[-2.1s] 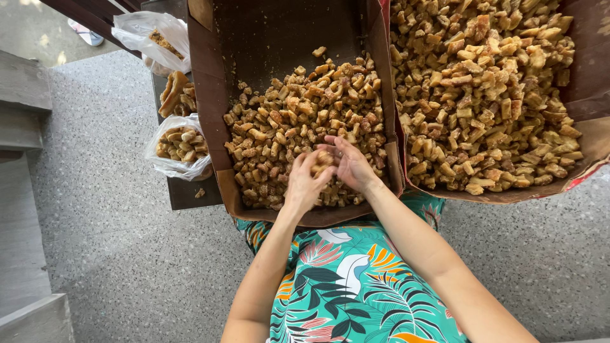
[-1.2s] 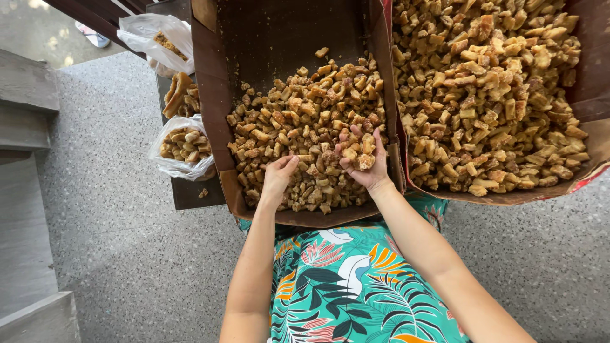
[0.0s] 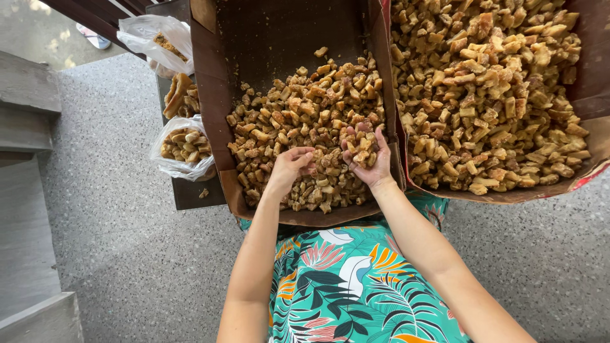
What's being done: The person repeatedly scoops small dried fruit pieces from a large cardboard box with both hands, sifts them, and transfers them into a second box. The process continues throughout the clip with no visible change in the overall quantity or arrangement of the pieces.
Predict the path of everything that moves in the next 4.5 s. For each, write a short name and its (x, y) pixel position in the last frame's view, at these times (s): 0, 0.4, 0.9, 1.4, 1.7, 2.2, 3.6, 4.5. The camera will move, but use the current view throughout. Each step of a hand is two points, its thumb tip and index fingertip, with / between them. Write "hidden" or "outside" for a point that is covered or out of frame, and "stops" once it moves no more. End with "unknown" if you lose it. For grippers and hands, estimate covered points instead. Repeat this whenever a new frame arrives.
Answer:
dried fruit piece: (317, 154) (279, 153) (171, 148) hidden hidden hidden hidden hidden
left hand: (310, 152)/(314, 150) (274, 159)/(275, 153) (180, 151)/(163, 139) (352, 173)/(345, 146) (331, 157)/(331, 146) (344, 160)/(347, 135) (333, 147)/(339, 125) (297, 171)/(298, 162)
right hand: (379, 127)/(362, 125) (377, 128)/(358, 126) (376, 129)/(356, 126) (370, 133)/(344, 126) (373, 132)/(346, 125) (369, 132)/(341, 127) (376, 128)/(348, 123) (382, 125)/(358, 122)

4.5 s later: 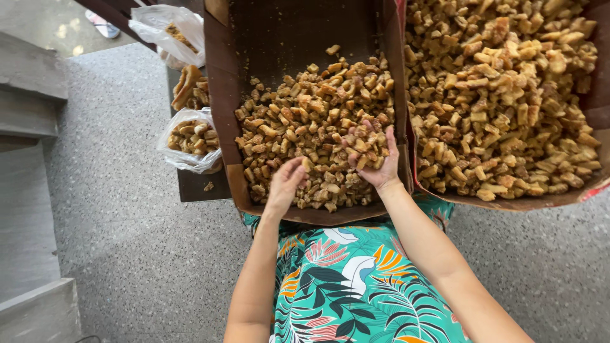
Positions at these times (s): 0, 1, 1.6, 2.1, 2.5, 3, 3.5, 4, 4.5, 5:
dried fruit piece: hidden hidden (273, 162) (176, 150) hidden hidden hidden hidden hidden hidden
left hand: (303, 168)/(305, 160) (308, 190)/(308, 180) (270, 168)/(267, 163) (181, 150)/(171, 143) (281, 145)/(277, 129) (281, 153)/(281, 141) (310, 183)/(301, 171) (303, 180)/(300, 174) (316, 183)/(309, 174) (307, 184)/(313, 167)

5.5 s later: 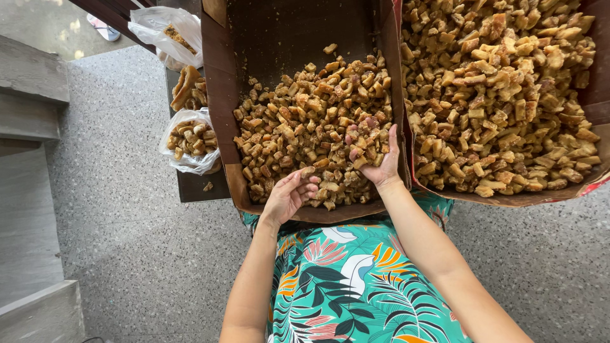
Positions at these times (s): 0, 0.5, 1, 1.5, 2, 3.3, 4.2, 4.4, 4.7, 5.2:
handful of dried fruit pieces: (369, 144) (370, 145) (371, 144) (371, 145) (372, 146) (364, 148) (364, 149) (363, 150) (358, 151) (353, 152)
dried fruit piece: (306, 172) (202, 160) hidden hidden hidden hidden hidden hidden hidden hidden
left hand: (295, 173)/(309, 171) (212, 159)/(210, 152) (240, 156)/(243, 149) (300, 183)/(296, 178) (179, 147)/(168, 145) (331, 150)/(333, 147) (330, 158)/(332, 141) (320, 155)/(325, 134) (330, 159)/(339, 126) (327, 157)/(344, 127)
right hand: (396, 125)/(370, 119) (396, 126)/(370, 122) (396, 125)/(370, 120) (399, 125)/(374, 120) (398, 126)/(372, 122) (393, 128)/(364, 124) (380, 131)/(355, 120) (381, 129)/(354, 121) (378, 130)/(350, 122) (375, 130)/(349, 123)

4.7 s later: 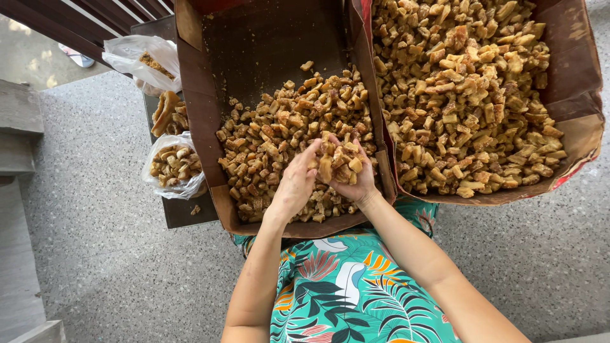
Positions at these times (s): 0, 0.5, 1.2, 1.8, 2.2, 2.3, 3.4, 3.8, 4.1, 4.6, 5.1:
handful of dried fruit pieces: (339, 161) (336, 162) (456, 46) hidden hidden hidden hidden hidden hidden hidden hidden
left hand: (312, 171)/(319, 139) (309, 169)/(324, 139) (275, 167)/(275, 158) (279, 140)/(262, 127) (309, 182)/(298, 167) (304, 172)/(296, 162) (307, 161)/(303, 141) (268, 95)/(256, 83) (280, 140)/(281, 125) (303, 191)/(303, 171) (286, 176)/(289, 160)
right hand: (358, 139)/(330, 133) (355, 140)/(330, 134) (517, 14)/(497, 16) (299, 117)/(306, 91) (321, 157)/(320, 156) (326, 129)/(329, 131) (318, 156)/(320, 141) (299, 80)/(303, 68) (317, 123)/(321, 107) (335, 181)/(318, 162) (365, 146)/(346, 142)

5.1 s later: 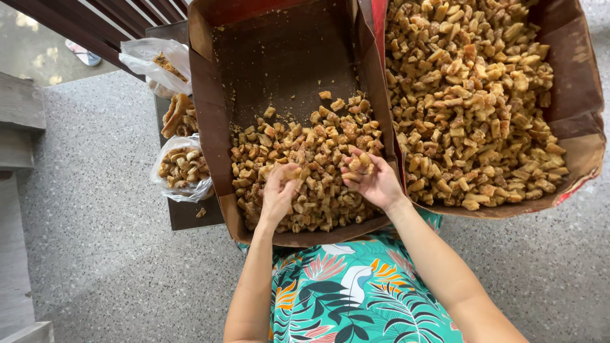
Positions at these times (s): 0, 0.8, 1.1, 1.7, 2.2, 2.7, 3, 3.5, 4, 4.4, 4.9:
handful of dried fruit pieces: (357, 167) (343, 170) (359, 167) (337, 170) (334, 169) (334, 174) (336, 174) (382, 139) (339, 174) (336, 173) (374, 162)
left hand: (293, 182)/(297, 166) (289, 170)/(293, 147) (325, 194)/(323, 169) (324, 175)/(322, 157) (306, 165)/(306, 151) (320, 171)/(320, 151) (310, 167)/(313, 152) (315, 165)/(313, 154) (323, 155)/(325, 156) (306, 152)/(308, 163) (280, 154)/(280, 147)
right hand: (372, 155)/(353, 151) (358, 146)/(335, 149) (375, 151)/(359, 147) (349, 148)/(330, 146) (353, 146)/(327, 148) (345, 154)/(325, 152) (345, 163)/(329, 151) (371, 145)/(368, 121) (338, 172)/(329, 160) (329, 172)/(328, 162) (385, 139)/(370, 143)

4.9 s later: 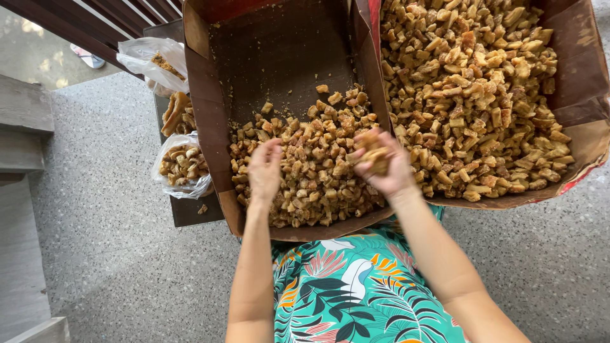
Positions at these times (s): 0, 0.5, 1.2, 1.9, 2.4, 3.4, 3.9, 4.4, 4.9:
handful of dried fruit pieces: hidden hidden hidden (328, 170) (331, 184) (343, 174) (355, 167) (340, 165) (338, 165)
left hand: (278, 150)/(278, 143) (277, 135)/(274, 114) (290, 145)/(290, 141) (312, 161)/(310, 150) (321, 180)/(318, 165) (299, 147)/(292, 131) (303, 187)/(293, 169) (329, 153)/(333, 143) (311, 146)/(323, 137)
right hand: (383, 131)/(368, 136) (417, 126)/(434, 101) (346, 156)/(342, 147) (340, 150)/(321, 156) (327, 171)/(316, 173) (360, 151)/(329, 153) (366, 150)/(349, 146) (354, 140)/(327, 142) (353, 144)/(325, 144)

